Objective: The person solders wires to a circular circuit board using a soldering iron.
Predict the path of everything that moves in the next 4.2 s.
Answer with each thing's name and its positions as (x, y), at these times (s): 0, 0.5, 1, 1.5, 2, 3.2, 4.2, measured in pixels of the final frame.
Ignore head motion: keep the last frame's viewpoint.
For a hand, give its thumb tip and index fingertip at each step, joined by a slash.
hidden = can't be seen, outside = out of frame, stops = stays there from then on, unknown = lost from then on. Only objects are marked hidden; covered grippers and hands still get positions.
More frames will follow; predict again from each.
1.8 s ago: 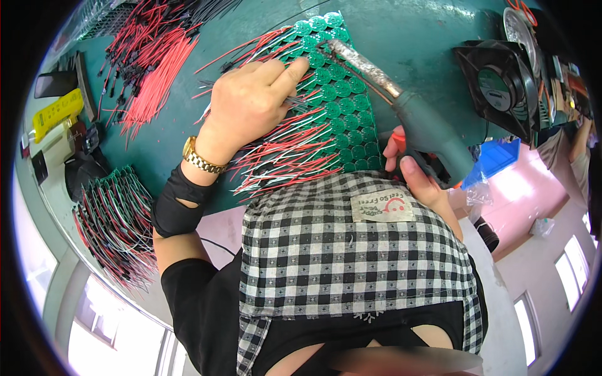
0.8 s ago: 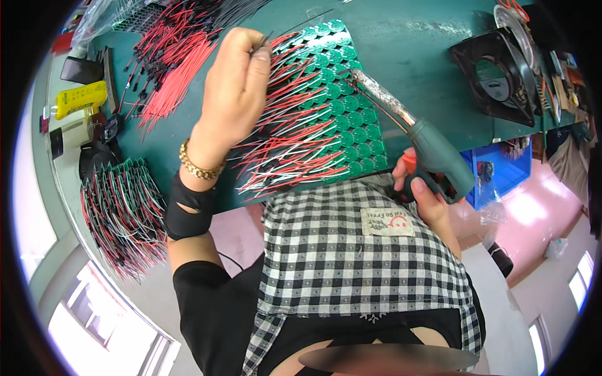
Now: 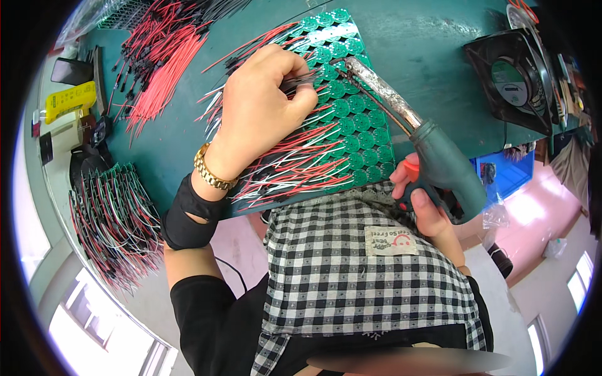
green soldering gun: (431, 141) (412, 143) (439, 157) (436, 165) (419, 161) (440, 163) (429, 171)
small bunch of black wires: (293, 84) (294, 85) (294, 85) (301, 92) (302, 94) (309, 98) (297, 105)
left hand: (302, 85)/(299, 78) (302, 88)/(298, 79) (302, 88)/(298, 79) (308, 96)/(307, 86) (308, 95)/(309, 87) (308, 95)/(311, 87) (303, 107)/(300, 104)
right hand: (412, 194)/(404, 152) (397, 193)/(396, 174) (410, 199)/(409, 162) (415, 210)/(409, 166) (409, 205)/(398, 178) (422, 206)/(416, 163) (410, 212)/(405, 181)

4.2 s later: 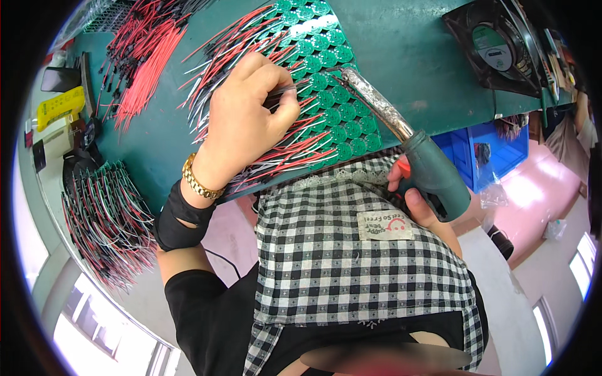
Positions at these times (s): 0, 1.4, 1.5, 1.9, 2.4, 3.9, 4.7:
green soldering gun: (421, 151) (427, 155) (431, 159) (426, 163) (430, 162) (425, 171) (435, 171)
small bunch of black wires: (280, 91) (286, 96) (286, 104) (296, 116) (300, 121) (299, 139) (293, 134)
left hand: (287, 93)/(283, 89) (295, 93)/(289, 89) (297, 97)/(293, 92) (298, 109)/(296, 102) (299, 106)/(295, 103) (303, 121)/(302, 122) (299, 121)/(296, 120)
right hand: (404, 195)/(397, 163) (409, 194)/(402, 166) (414, 203)/(405, 167) (414, 208)/(405, 173) (415, 208)/(404, 173) (414, 215)/(407, 188) (422, 214)/(408, 179)

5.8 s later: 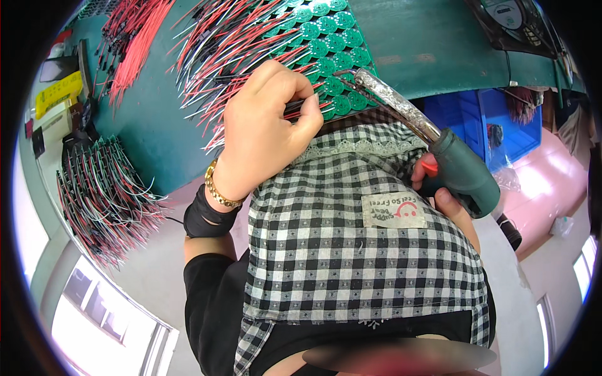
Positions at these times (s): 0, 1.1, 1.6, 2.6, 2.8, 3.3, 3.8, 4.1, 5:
green soldering gun: (450, 149) (461, 143) (465, 149) (476, 130) (513, 90) (526, 55) (542, 43) (533, 27) (546, 54)
small bunch of black wires: (293, 110) (294, 93) (294, 94) hidden hidden hidden hidden hidden hidden
left hand: (308, 98)/(303, 95) (306, 81)/(302, 80) (309, 86)/(304, 85) (324, 118)/(329, 113) (267, 78)/(263, 74) outside (189, 29)/(183, 27) (204, 43)/(207, 35) (162, 36)/(160, 34)
right hand: (440, 195)/(418, 162) (440, 187)/(426, 149) (447, 194)/(429, 156) (458, 169)/(448, 129) (490, 139)/(473, 88) (517, 83)/(493, 49) (539, 87)/(511, 48) (549, 81)/(520, 44) (544, 88)/(528, 54)

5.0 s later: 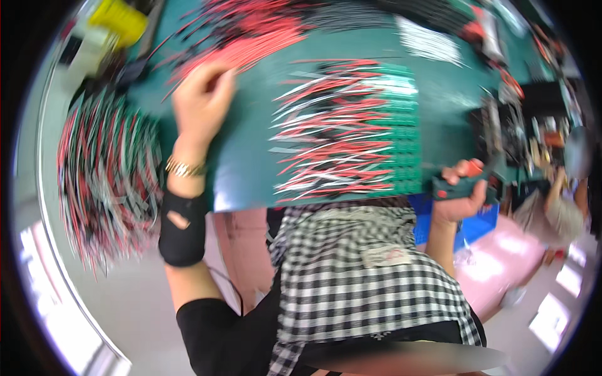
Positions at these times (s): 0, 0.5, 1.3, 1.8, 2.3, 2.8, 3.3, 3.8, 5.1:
green soldering gun: (493, 162) (491, 168) (484, 176) (485, 171) (485, 159) (471, 138) (446, 162) (448, 160) (452, 160)
red and black connector wire: hidden hidden hidden hidden outside (357, 43) (368, 64) (369, 64) (373, 70)
left hand: (232, 72)/(231, 69) (429, 51)/(428, 40) (373, 19)/(368, 13) (238, 32)/(241, 22) (251, 8)/(251, 4) (360, 60)/(360, 55) (366, 80)/(364, 77) (367, 81)/(365, 77) (371, 87)/(370, 82)
right hand: (485, 185)/(478, 164) (474, 190)/(466, 164) (466, 205)/(460, 173) (470, 199)/(460, 170) (476, 191)/(461, 167) (456, 176)/(446, 151) (435, 198)/(425, 175) (437, 196)/(429, 182) (445, 197)/(433, 176)

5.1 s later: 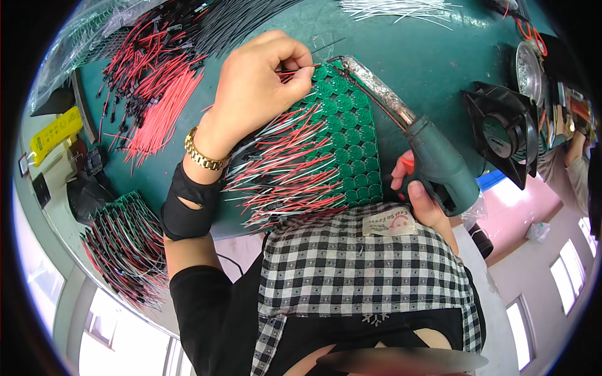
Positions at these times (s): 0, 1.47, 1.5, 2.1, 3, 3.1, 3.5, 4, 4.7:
green soldering gun: (424, 135) (450, 128) (449, 127) (441, 121) (444, 118) (443, 118) (433, 138) (407, 135) (420, 137)
red and black connector wire: (289, 72) hidden hidden (262, 79) stops
red and black connector wire: hidden hidden hidden (156, 18) (241, 63) (250, 69) (282, 92) (283, 83) (288, 79)
single black wire: hidden hidden hidden hidden (308, 17) (298, 18) (289, 89) (289, 81) (292, 77)
left hand: (307, 71)/(303, 67) (307, 70)/(303, 65) (307, 71)/(300, 64) (142, 45)/(144, 33) (302, 29)/(296, 22) (290, 31)/(286, 24) (305, 83)/(299, 81) (307, 81)/(301, 80) (306, 78)/(301, 78)
right hand: (408, 188)/(404, 151) (427, 178)/(424, 140) (428, 176)/(424, 138) (417, 168)/(416, 135) (423, 166)/(421, 134) (424, 166)/(421, 134) (412, 182)/(411, 160) (398, 186)/(397, 163) (403, 186)/(401, 167)

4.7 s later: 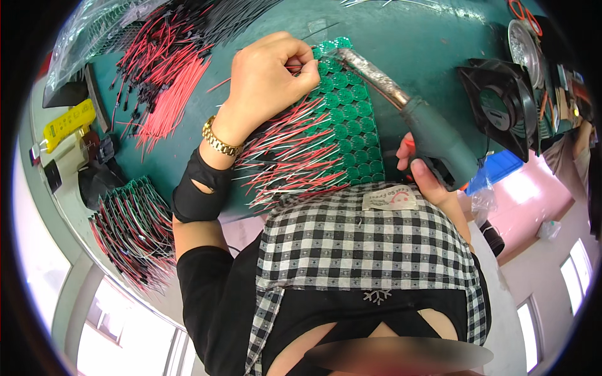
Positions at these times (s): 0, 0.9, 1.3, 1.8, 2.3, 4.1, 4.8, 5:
green soldering gun: (420, 115) (417, 115) (434, 112) (450, 110) (443, 110) (427, 126) (420, 130) (418, 130)
red and black connector wire: (293, 67) (297, 66) (302, 64) (286, 66) (271, 67) hidden hidden hidden
left hand: (309, 62)/(303, 62) (311, 65)/(306, 62) (312, 64)/(307, 61) (278, 47)/(269, 44) (168, 58)/(168, 60) (314, 72)/(310, 69) (312, 78)/(311, 74) (312, 78)/(311, 75)
right hand: (407, 163)/(404, 144) (410, 163)/(403, 145) (419, 163)/(412, 130) (430, 154)/(427, 126) (426, 155)/(421, 125) (413, 168)/(410, 153) (412, 171)/(406, 157) (412, 173)/(406, 155)

